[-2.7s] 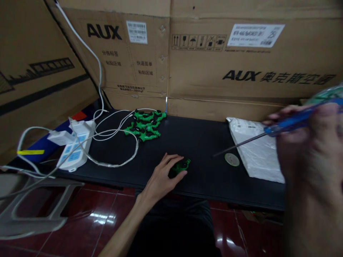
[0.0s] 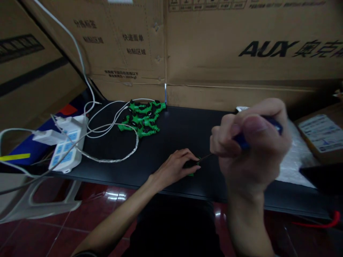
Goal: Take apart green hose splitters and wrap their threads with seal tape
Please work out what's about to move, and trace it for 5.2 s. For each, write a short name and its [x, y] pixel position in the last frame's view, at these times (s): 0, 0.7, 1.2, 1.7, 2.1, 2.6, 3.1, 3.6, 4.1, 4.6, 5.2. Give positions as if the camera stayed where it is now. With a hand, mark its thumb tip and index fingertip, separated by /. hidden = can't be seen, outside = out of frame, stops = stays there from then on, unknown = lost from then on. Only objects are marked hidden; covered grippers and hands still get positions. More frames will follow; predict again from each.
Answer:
blue-handled screwdriver: hidden [238, 122] [258, 136] [252, 131] [249, 132] [244, 125] [246, 127] [252, 124] [246, 125] [241, 125] [242, 118]
left hand: [200, 169]/[199, 162] [199, 169]/[198, 163] [199, 169]/[199, 162] [198, 169]/[198, 162] [198, 169]/[198, 162] [199, 169]/[198, 162] [199, 169]/[198, 163] [199, 169]/[198, 162] [200, 171]/[202, 160] [196, 164]/[203, 163] [197, 163]/[200, 163]

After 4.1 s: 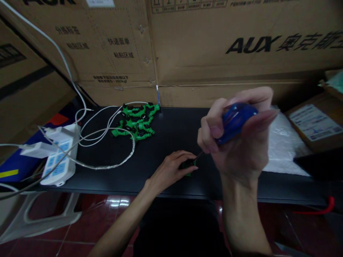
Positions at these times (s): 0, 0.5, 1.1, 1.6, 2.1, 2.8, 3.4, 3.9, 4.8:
blue-handled screwdriver: [230, 126] [226, 126] [225, 119] [237, 121] [225, 118] [231, 128] [212, 132] [251, 150] [197, 155]
green hose splitter: [188, 166] [188, 169] [188, 169] [188, 170] [188, 170] [189, 171] [187, 167] [184, 164] [180, 163]
left hand: [198, 170]/[198, 160] [193, 164]/[200, 162] [194, 163]/[197, 163] [193, 163]/[197, 163] [194, 164]/[197, 162] [195, 165]/[198, 165] [198, 174]/[197, 162] [189, 167]/[193, 161] [185, 162]/[188, 158]

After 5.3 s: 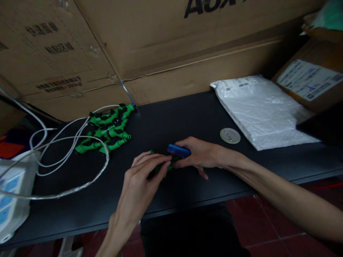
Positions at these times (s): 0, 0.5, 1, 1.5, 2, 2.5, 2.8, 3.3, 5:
blue-handled screwdriver: [181, 151] [180, 152] [172, 149] [132, 155] [131, 160] [132, 157] [132, 157] [133, 158] [158, 84]
green hose splitter: [165, 165] [163, 168] [161, 169] [160, 172] [160, 172] [160, 172] [160, 172] [160, 172] [171, 164]
small black valve knob: [169, 159] [163, 157] [127, 169] [124, 169] [126, 174] [126, 175] [128, 174] [124, 177] [129, 179]
left hand: [168, 164]/[172, 159] [158, 161]/[160, 156] [123, 170]/[123, 165] [125, 167]/[130, 169] [121, 166]/[129, 182] [128, 173]/[129, 171] [126, 172]/[131, 174] [121, 175]/[126, 181] [169, 166]/[166, 158]
right hand: [172, 169]/[171, 161] [170, 172]/[170, 164] [143, 169]/[158, 165] [122, 176]/[133, 172] [121, 185]/[129, 181] [122, 180]/[136, 179] [124, 181]/[132, 176] [122, 182]/[129, 174] unknown

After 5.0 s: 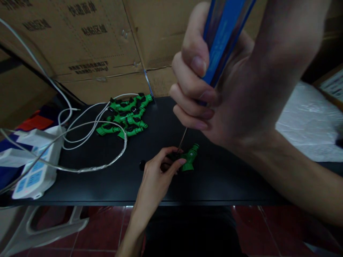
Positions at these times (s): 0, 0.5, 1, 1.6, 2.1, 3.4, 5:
blue-handled screwdriver: [214, 64] [194, 61] hidden hidden hidden hidden hidden
left hand: [184, 159]/[180, 151] [182, 159]/[180, 153] [179, 158]/[181, 151] stops

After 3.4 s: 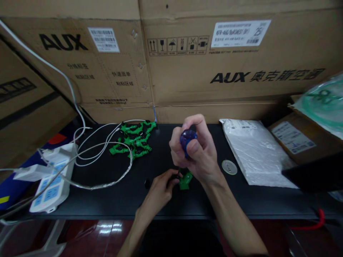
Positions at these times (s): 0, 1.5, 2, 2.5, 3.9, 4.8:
blue-handled screwdriver: [187, 143] [185, 135] [185, 141] [185, 148] [218, 173] [175, 151]
green hose splitter: [185, 180] hidden hidden [187, 183] [192, 183] [185, 181]
small black valve knob: hidden hidden hidden hidden [179, 177] [149, 183]
right hand: [191, 138]/[183, 131] [183, 131]/[171, 130] unknown

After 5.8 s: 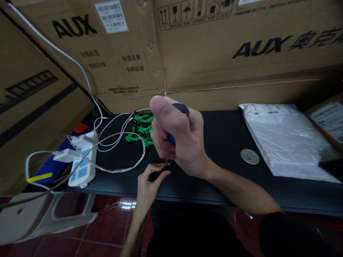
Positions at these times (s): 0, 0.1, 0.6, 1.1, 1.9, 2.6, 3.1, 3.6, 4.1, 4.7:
blue-handled screwdriver: [174, 133] [174, 133] [173, 134] [173, 135] [174, 143] [184, 175] [184, 179] stops
small black valve knob: [165, 168] [165, 167] [165, 168] [165, 168] [159, 165] [154, 162] [156, 161] [158, 164] [159, 166] [158, 168]
left hand: [168, 170]/[163, 172] [168, 170]/[163, 171] [168, 170]/[164, 171] [168, 171]/[163, 172] [162, 169]/[163, 166] [151, 161]/[153, 158] [155, 162]/[155, 161] [157, 165]/[159, 160] [152, 168]/[155, 159] [163, 172]/[160, 160]
right hand: [131, 90]/[167, 133] [133, 86]/[167, 133] [135, 90]/[169, 135] [138, 102]/[168, 137] [120, 147]/[174, 167] [154, 165]/[160, 163] [155, 162]/[160, 162] [157, 168]/[164, 167] stops

